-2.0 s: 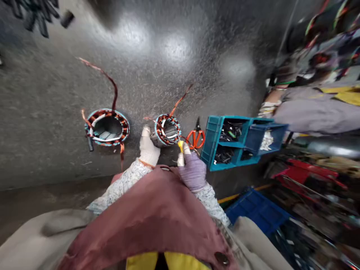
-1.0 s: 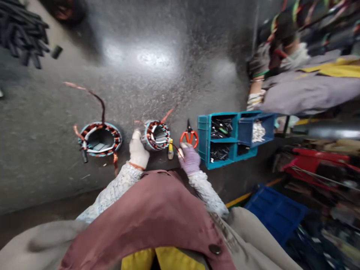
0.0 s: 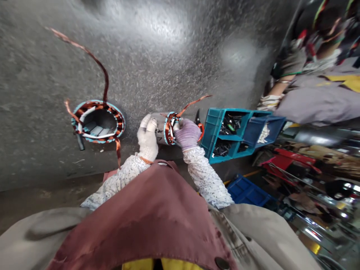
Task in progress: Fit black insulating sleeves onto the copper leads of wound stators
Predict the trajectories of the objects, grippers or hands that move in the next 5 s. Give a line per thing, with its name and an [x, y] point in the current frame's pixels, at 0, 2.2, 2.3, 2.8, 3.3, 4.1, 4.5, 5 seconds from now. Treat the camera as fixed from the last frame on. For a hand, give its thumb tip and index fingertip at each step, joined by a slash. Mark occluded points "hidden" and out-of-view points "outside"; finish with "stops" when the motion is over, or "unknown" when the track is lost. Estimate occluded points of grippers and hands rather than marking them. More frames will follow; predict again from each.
wound stator with light blue rim: [98, 122] [98, 122] [98, 122] [98, 122] [98, 121] [95, 119] [93, 118] [104, 134]
yellow-handled screwdriver: [177, 141] [177, 141] [177, 141] [177, 141] [169, 140] [169, 133] [168, 133] [172, 127]
right hand: [177, 125]/[177, 126] [198, 151]/[190, 153] [195, 149]/[188, 151] [167, 139]/[172, 130] [161, 136]/[168, 126] [160, 136]/[163, 125] [160, 136]/[162, 125] [166, 132]/[167, 123]

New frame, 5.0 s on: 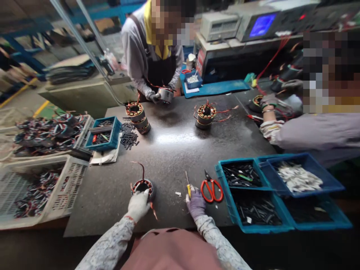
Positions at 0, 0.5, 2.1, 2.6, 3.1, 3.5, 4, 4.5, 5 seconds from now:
wound stator with light blue rim: [142, 190] [142, 194] [121, 197] [56, 251] outside outside outside outside outside
left hand: [144, 204]/[146, 192] [131, 203]/[141, 199] [117, 192]/[122, 190] [34, 252]/[42, 244] outside outside outside outside outside
right hand: [187, 196]/[188, 188] [174, 212]/[174, 202] [164, 204]/[164, 203] [68, 255]/[82, 234] outside outside outside outside outside

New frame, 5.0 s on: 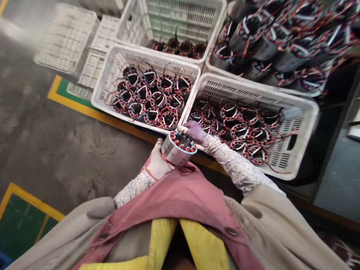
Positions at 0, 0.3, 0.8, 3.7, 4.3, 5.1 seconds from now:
wound stator with light blue rim: [179, 148] [159, 133] [97, 95] hidden hidden hidden
left hand: [163, 140]/[172, 138] [147, 123]/[155, 122] [91, 90]/[99, 89] outside/[353, 222] outside outside
right hand: [175, 129]/[186, 135] [160, 116]/[161, 118] [147, 105]/[153, 116] unknown

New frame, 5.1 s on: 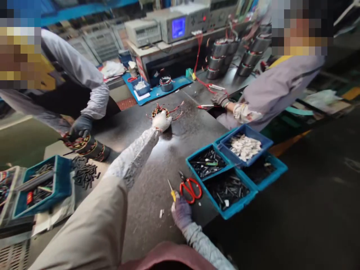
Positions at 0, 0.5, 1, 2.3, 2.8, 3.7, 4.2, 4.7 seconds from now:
yellow-handled screwdriver: [173, 194] [185, 206] [201, 217] [161, 216] [162, 214] [142, 223] [167, 209] [156, 216]
wound stator with yellowish rim: [161, 116] [158, 123] [144, 180] [130, 223] [131, 223] [120, 228] [119, 219] [117, 212]
wound stator with yellowish rim: [164, 127] [163, 132] [148, 189] [142, 213] stops
left hand: [169, 119]/[164, 115] [161, 133]/[162, 128] [132, 192]/[138, 192] [140, 236]/[136, 226] [139, 237]/[136, 226] [132, 239]/[130, 228] [131, 236]/[126, 223] [137, 230]/[128, 213]
right hand: [174, 203]/[174, 193] [184, 211]/[182, 205] [195, 226]/[197, 220] [163, 220]/[160, 213] [163, 218]/[161, 217] [144, 222]/[149, 226] [165, 218]/[166, 212] [157, 221]/[159, 216]

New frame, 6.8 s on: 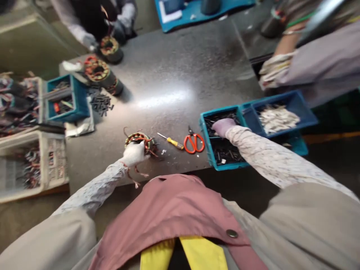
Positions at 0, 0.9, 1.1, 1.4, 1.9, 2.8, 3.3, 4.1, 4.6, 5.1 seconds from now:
black insulating sleeve: hidden hidden hidden hidden hidden [173, 154] [158, 149] [153, 148] hidden hidden
left hand: [147, 156]/[143, 147] [147, 159]/[147, 150] [148, 159]/[148, 151] [147, 159]/[147, 151] [144, 156]/[141, 151] [146, 158]/[144, 149] [146, 157]/[145, 149] [133, 147]/[136, 138] [135, 141]/[136, 140] [137, 147]/[136, 148]

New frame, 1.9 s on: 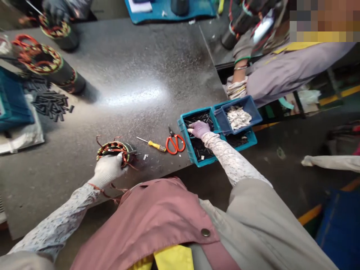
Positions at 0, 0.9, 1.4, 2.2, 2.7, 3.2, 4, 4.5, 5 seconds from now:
black insulating sleeve: hidden [158, 158] [142, 154] [137, 154] hidden hidden hidden hidden hidden
left hand: [126, 164]/[122, 158] [129, 166]/[125, 156] [129, 165]/[126, 156] [112, 157]/[114, 145] [114, 149]/[115, 147] [117, 156]/[115, 157] [117, 163]/[122, 156] [135, 175]/[135, 180] [130, 165]/[131, 161]
right hand: [190, 129]/[190, 127] [156, 149]/[158, 152] [141, 153]/[140, 153] [141, 147]/[139, 142] [135, 160]/[126, 151] [128, 161]/[123, 152] [129, 160]/[122, 152] [130, 161]/[124, 154] [97, 140]/[99, 142]

